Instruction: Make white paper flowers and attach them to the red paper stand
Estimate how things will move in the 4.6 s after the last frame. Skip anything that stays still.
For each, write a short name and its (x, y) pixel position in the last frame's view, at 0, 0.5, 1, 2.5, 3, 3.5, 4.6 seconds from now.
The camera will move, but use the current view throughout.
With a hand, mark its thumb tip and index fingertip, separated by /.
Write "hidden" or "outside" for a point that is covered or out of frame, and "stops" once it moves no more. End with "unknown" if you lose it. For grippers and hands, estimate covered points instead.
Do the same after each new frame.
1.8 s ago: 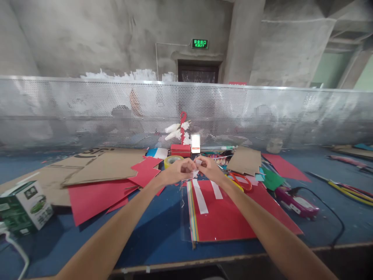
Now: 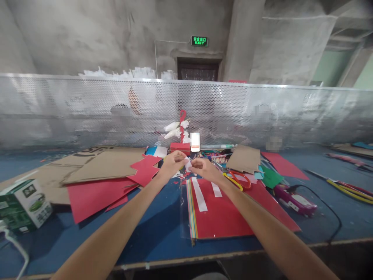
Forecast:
left hand: (189, 161)/(185, 159) (187, 162)/(187, 158) (186, 164)/(190, 162) (191, 167)/(188, 170) unknown

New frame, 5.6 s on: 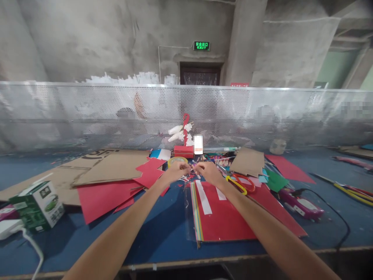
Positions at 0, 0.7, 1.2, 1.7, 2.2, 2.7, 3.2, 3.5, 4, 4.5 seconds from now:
long white paper strip: (203, 198) (203, 198) (203, 198) (203, 198) (203, 198) (203, 198) (203, 198) (203, 198) (203, 198) (196, 188)
left hand: (192, 169)/(191, 172) (189, 170)/(188, 172) (190, 169)/(186, 173) (191, 169)/(187, 172) (190, 170)/(188, 173) (190, 170)/(187, 173) (183, 170)/(181, 172) (181, 173)/(179, 173) (181, 169)/(181, 169) (197, 177)/(196, 174)
right hand: (194, 166)/(196, 174) (194, 164)/(197, 172) (193, 167)/(193, 170) (193, 167)/(196, 173) (193, 167)/(195, 175) (194, 166)/(197, 174) (197, 164)/(200, 171) (199, 164)/(201, 170) (198, 180)/(199, 179) (199, 174)/(201, 174)

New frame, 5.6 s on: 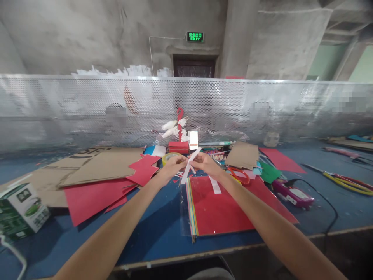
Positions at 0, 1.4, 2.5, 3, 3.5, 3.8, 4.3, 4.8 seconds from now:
left hand: (191, 162)/(188, 165) (188, 164)/(187, 167) (188, 164)/(186, 167) (191, 166)/(187, 167) (191, 166)/(187, 165) (189, 163)/(185, 165) (187, 166)/(185, 166) (179, 163)/(181, 163)

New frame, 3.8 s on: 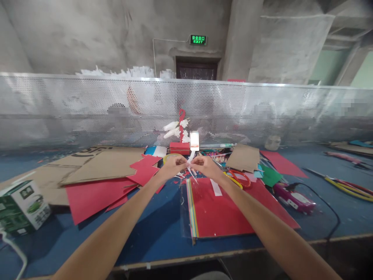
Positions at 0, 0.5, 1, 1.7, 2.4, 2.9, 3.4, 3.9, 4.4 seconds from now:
long white paper strip: (189, 165) (189, 164) (187, 163) (172, 158) (178, 161) stops
long white paper strip: hidden hidden hidden (205, 154) (205, 184) stops
left hand: (190, 165)/(187, 166) (189, 167)/(186, 167) (180, 164)/(182, 164) (174, 153)/(173, 156) (179, 159)/(179, 159) stops
right hand: (190, 165)/(192, 167) (188, 168)/(191, 167) (194, 166)/(195, 164) (204, 153)/(204, 153) (202, 181)/(205, 177) (192, 185)/(193, 184) (194, 181)/(195, 182) (193, 185)/(195, 186) (192, 170)/(192, 168)

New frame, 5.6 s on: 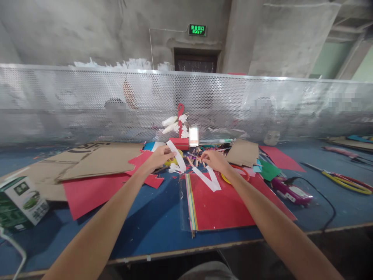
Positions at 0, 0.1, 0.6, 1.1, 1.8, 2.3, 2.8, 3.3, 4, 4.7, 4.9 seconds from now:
long white paper strip: (177, 156) (178, 156) (187, 159) (189, 160) stops
left hand: (178, 154)/(177, 153) (179, 154)/(178, 153) (187, 157)/(185, 159) (188, 158)/(183, 163) (189, 158)/(184, 164) (190, 158)/(186, 163) stops
right hand: (202, 160)/(202, 161) (199, 159)/(201, 160) (188, 162)/(189, 159) (188, 162)/(191, 159) (189, 161)/(190, 158) (190, 159)/(192, 158) (189, 159)/(192, 158) (190, 158)/(194, 158) (189, 160)/(190, 160) stops

